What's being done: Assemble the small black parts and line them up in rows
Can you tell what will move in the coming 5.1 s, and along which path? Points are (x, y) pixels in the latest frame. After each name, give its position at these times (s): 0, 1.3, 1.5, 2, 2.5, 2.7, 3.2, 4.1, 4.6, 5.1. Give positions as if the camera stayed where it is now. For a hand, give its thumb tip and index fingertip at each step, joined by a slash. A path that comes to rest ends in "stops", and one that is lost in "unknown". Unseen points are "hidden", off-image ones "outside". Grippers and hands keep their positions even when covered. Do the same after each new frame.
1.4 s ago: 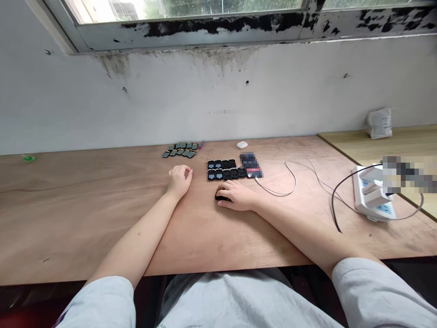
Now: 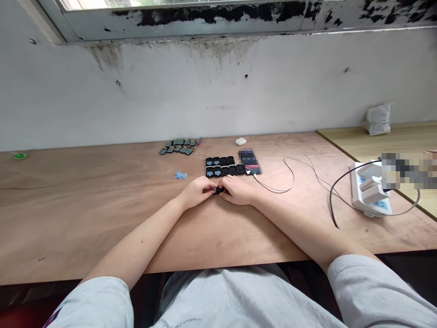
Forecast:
black plastic housing: (219, 190) (217, 190) (218, 188) (219, 186) (214, 174) (198, 162) (204, 160) (209, 161) stops
black plastic housing: (240, 169) (240, 169) (240, 169) (240, 169) (240, 169) (240, 169) (240, 169) (240, 169) (239, 169) (223, 192)
left hand: (214, 191)/(218, 189) (215, 195)/(220, 190) (215, 195)/(220, 193) (214, 191)/(219, 190) (206, 179)/(211, 176) (196, 167)/(198, 165) (205, 165)/(205, 165) (202, 170)/(202, 161) (186, 176)/(185, 173) (181, 174)/(181, 175)
right hand: (222, 194)/(221, 190) (224, 192)/(224, 192) (224, 192)/(224, 191) (223, 189)/(226, 189) (224, 185)/(221, 178) (226, 186)/(219, 182) (224, 187)/(219, 187) (227, 175)/(232, 167) (228, 176)/(235, 172) (217, 196)/(220, 195)

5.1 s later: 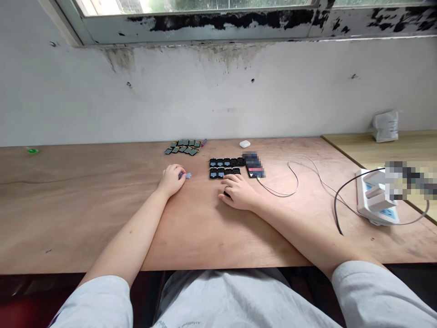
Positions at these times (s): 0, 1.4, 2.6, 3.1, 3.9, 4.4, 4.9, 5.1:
black plastic housing: (227, 193) (219, 191) (220, 191) (221, 191) (221, 190) (220, 189) (206, 173) (208, 173)
left hand: (185, 174)/(185, 175) (215, 191)/(222, 187) (215, 196)/(220, 193) (216, 196)/(221, 194) (216, 195)/(221, 192) (215, 194)/(219, 193) (208, 180)/(207, 179) (211, 182)/(211, 178)
right hand: (220, 197)/(223, 196) (223, 196)/(222, 191) (225, 193)/(220, 191) (224, 193)/(220, 191) (224, 193)/(219, 190) (225, 192)/(218, 186) (231, 182)/(226, 179) (232, 179)/(228, 178)

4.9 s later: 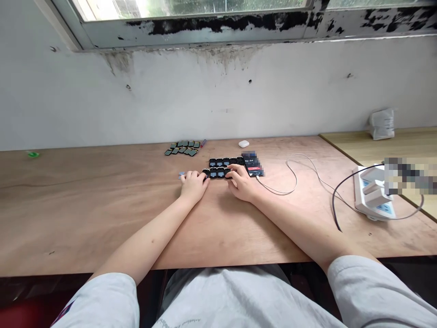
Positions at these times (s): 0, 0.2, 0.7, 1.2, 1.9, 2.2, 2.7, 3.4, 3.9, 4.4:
black plastic housing: (240, 160) (240, 160) (240, 160) (241, 161) (242, 170) (233, 183) (219, 194) (222, 191) stops
left hand: (208, 180)/(207, 179) (211, 182)/(211, 178) (211, 183)/(209, 174) (184, 174)/(184, 173) (188, 175)/(191, 174) (189, 175)/(190, 175) (194, 173)/(197, 174) (219, 189)/(222, 189) (218, 197)/(223, 192) (218, 196)/(222, 194)
right hand: (231, 181)/(225, 179) (232, 178)/(227, 177) (234, 171)/(238, 168) (233, 174)/(237, 168) (235, 172)/(241, 176) (227, 188)/(231, 191) (225, 197)/(219, 193) (227, 195)/(224, 191) stops

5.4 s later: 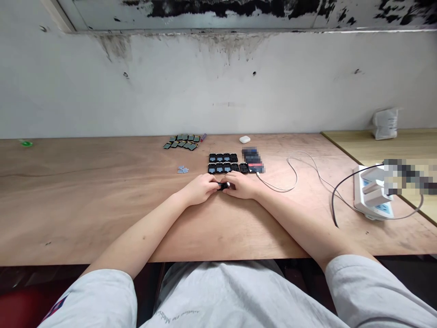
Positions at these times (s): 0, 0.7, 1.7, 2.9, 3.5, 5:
black plastic housing: (223, 186) (224, 184) (202, 157) (212, 158) stops
black plastic housing: (244, 168) (244, 168) (244, 168) hidden hidden (223, 184)
left hand: (217, 189)/(221, 191) (217, 189)/(222, 189) (201, 163)/(202, 162) (213, 163)/(213, 162) (185, 170)/(189, 166) (207, 175)/(211, 171)
right hand: (225, 190)/(221, 185) (225, 190)/(221, 184) (229, 183)/(222, 180) (239, 171)/(236, 170) (239, 172)/(240, 172) (227, 188)/(220, 181)

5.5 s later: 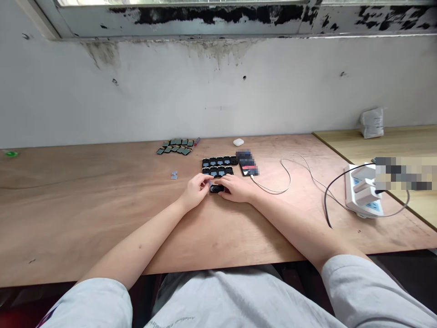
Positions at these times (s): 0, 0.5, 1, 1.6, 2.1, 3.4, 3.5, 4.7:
black plastic housing: (216, 189) (218, 187) (219, 187) (218, 187) (219, 187) (220, 187) (220, 187) (199, 172)
left hand: (209, 184)/(214, 180) (212, 186)/(217, 188) (216, 184)/(216, 183) (213, 193)/(220, 190) (214, 192)/(218, 193) (213, 191)/(220, 189) (213, 191)/(220, 190) (201, 179)/(199, 178)
right hand: (221, 193)/(213, 184) (221, 192)/(214, 185) (222, 192)/(216, 184) (222, 192)/(216, 185) (222, 191)/(215, 185) (221, 192)/(215, 184) (221, 192)/(215, 184) (226, 181)/(222, 176)

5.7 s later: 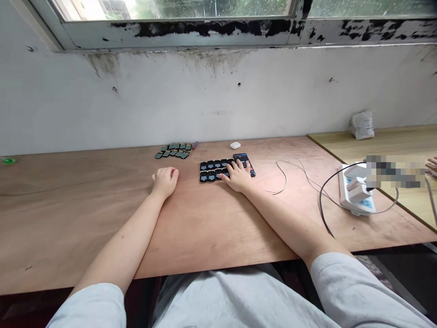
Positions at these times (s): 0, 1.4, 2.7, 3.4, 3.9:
black plastic housing: (231, 162) (233, 171) (214, 192) stops
left hand: (176, 172)/(177, 173) (177, 178)/(175, 178) (173, 173)/(171, 170) (215, 193)/(217, 183) (211, 198)/(216, 190)
right hand: (220, 174)/(227, 165) (224, 177)/(230, 179) (218, 195)/(212, 190) (222, 194)/(217, 190) (221, 195)/(213, 187)

